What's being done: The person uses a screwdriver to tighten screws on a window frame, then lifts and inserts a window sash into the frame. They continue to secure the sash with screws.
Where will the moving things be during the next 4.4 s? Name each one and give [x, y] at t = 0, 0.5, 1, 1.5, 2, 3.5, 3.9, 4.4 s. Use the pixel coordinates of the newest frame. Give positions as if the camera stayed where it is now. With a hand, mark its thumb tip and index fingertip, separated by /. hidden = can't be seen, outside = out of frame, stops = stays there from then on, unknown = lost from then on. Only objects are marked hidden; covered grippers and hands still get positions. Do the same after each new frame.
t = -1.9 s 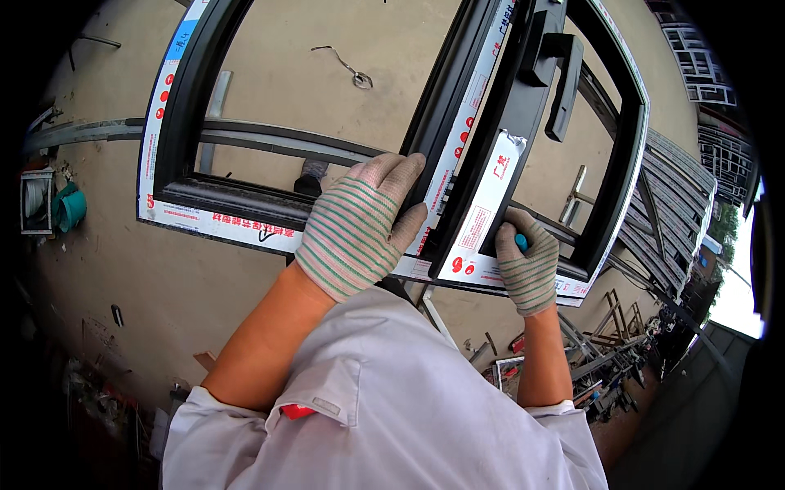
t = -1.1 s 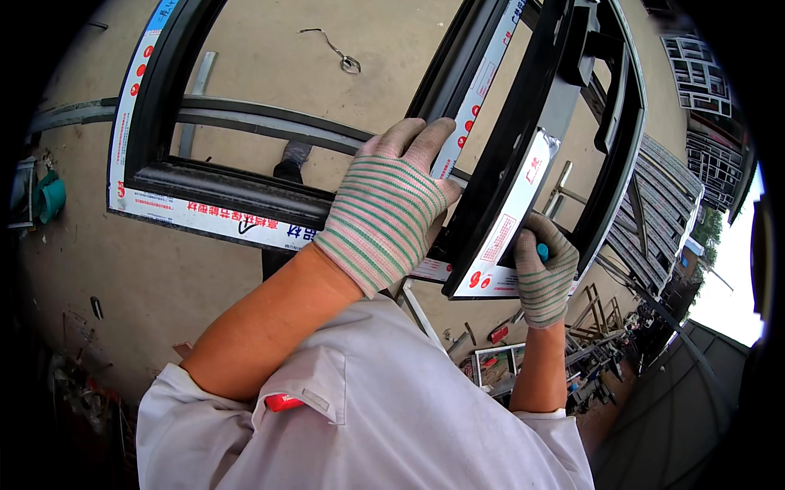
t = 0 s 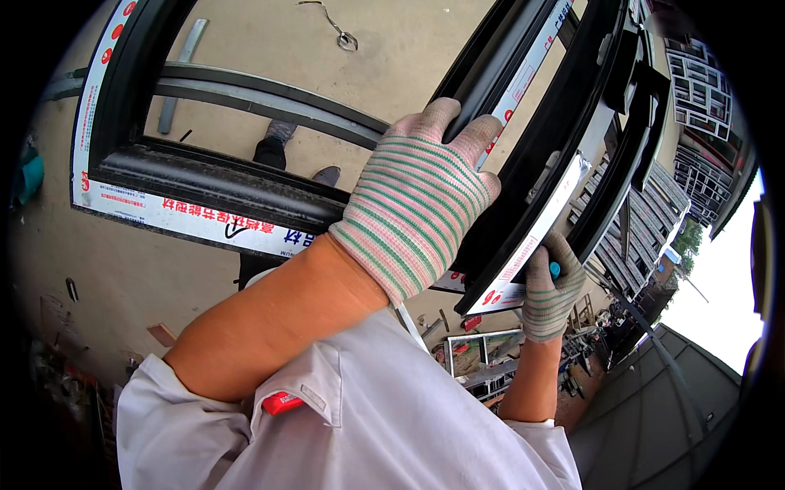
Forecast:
teal T-handle screwdriver: [554, 269] [552, 271] [546, 270] [546, 269] [540, 264] [532, 261] stops
left hand: [473, 185]/[476, 167] [473, 177]/[482, 157] [470, 165]/[491, 147] [475, 165]/[491, 147] [468, 174]/[495, 135] [456, 205]/[490, 139] [476, 196]/[499, 162] [470, 196]/[503, 160]
right hand: [536, 246]/[527, 233] [533, 249]/[524, 234] [528, 244]/[520, 229] [527, 244]/[519, 229] [525, 240]/[515, 225] stops

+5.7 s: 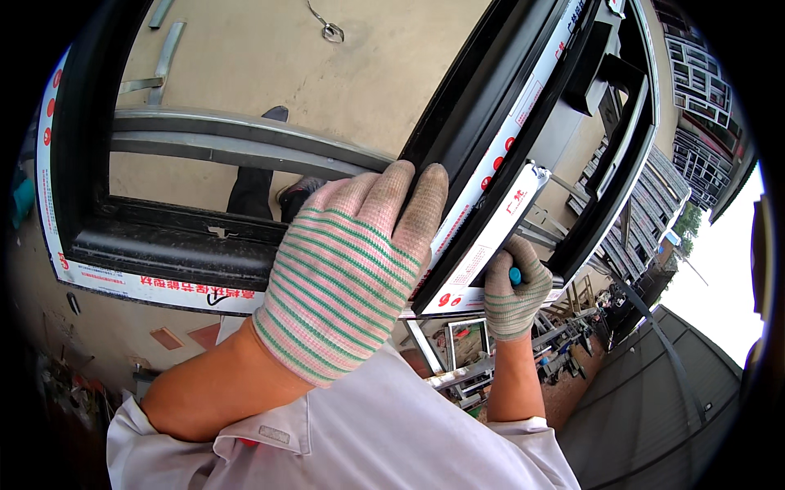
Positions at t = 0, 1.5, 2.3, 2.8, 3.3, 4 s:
black window sash with handle: [579, 153] [694, 353] [672, 296] [670, 286] stops
teal T-handle screwdriver: [515, 276] hidden hidden [487, 344] [519, 325] [509, 250]
left hand: [408, 252]/[434, 167] [350, 192]/[349, 174] [350, 189]/[347, 160] [419, 183]/[464, 152] [434, 187]/[460, 160] [440, 191]/[457, 168]
right hand: [501, 250]/[492, 238] [655, 387]/[669, 367] [644, 351]/[652, 337] [522, 339]/[518, 324] [525, 324]/[516, 305] [511, 248]/[488, 231]

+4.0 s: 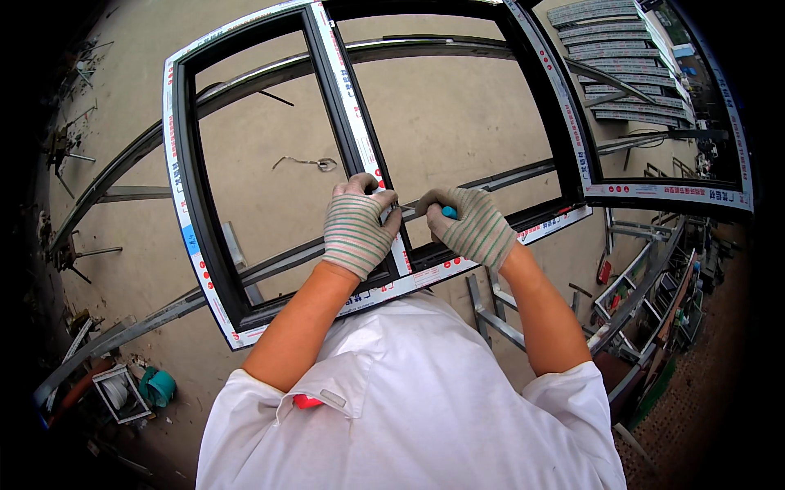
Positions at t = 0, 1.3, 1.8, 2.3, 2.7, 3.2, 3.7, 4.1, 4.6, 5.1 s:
teal T-handle screwdriver: [439, 209] [416, 199] [401, 198] [408, 203] [406, 198] [408, 195] [430, 208] [424, 189] [411, 177] [422, 192]
right hand: [431, 208]/[423, 211] [419, 205]/[418, 197] [416, 201]/[410, 197] [413, 209]/[421, 201] [397, 203]/[421, 202] [374, 191]/[420, 206] [399, 159]/[401, 202] [415, 151]/[409, 153] [407, 193]/[433, 195] [418, 214]/[434, 177]

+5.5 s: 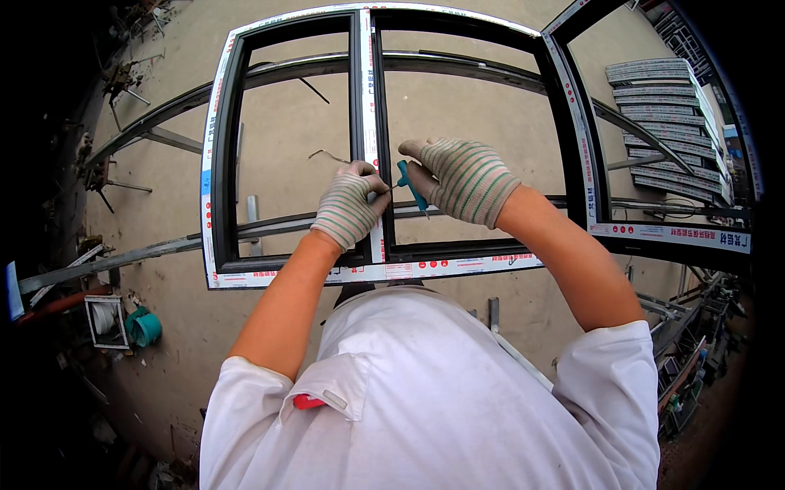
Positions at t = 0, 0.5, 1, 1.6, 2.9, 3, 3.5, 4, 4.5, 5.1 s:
right hand: [408, 172]/[415, 163] [406, 190]/[423, 185] [415, 204]/[403, 159] [399, 166]/[425, 189] [401, 167]/[423, 193] [397, 179]/[422, 176] [425, 196]/[410, 170] [399, 194]/[429, 183] [391, 168]/[425, 191] [383, 173]/[417, 195]

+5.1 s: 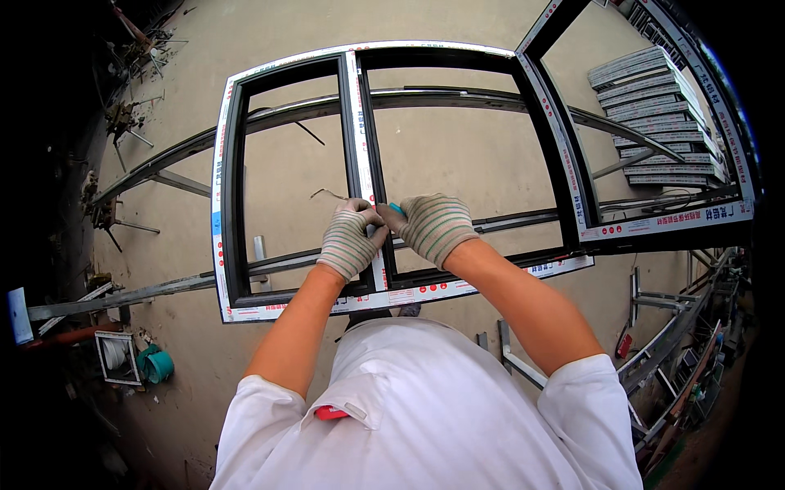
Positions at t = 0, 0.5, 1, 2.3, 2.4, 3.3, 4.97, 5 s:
teal T-handle screwdriver: [395, 212] [419, 189] [437, 102] [387, 56] [386, 55] [379, 55] stops
left hand: [384, 231]/[382, 223] [372, 218]/[375, 199] [361, 87]/[357, 74] [367, 79]/[364, 75] stops
right hand: [379, 207]/[413, 224] [412, 194]/[433, 193] [431, 101]/[445, 115] [380, 56]/[400, 64] [380, 56]/[399, 63] [390, 45]/[379, 43] [370, 43]/[385, 59] [370, 41]/[383, 57]

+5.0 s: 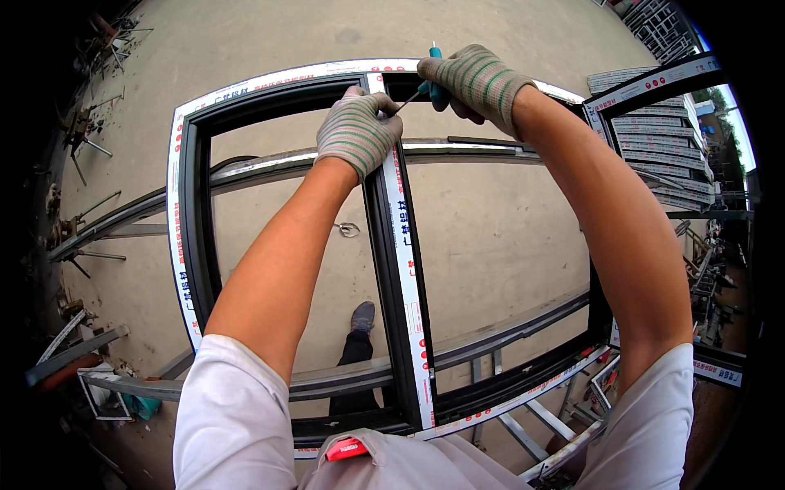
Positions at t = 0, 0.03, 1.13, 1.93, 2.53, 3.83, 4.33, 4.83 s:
right hand: [419, 72]/[437, 102] [420, 68]/[436, 101] [445, 77]/[426, 60] [436, 86]/[433, 48] [415, 66]/[458, 106] [418, 68]/[437, 85] [446, 95]/[434, 71] [420, 68]/[442, 109]

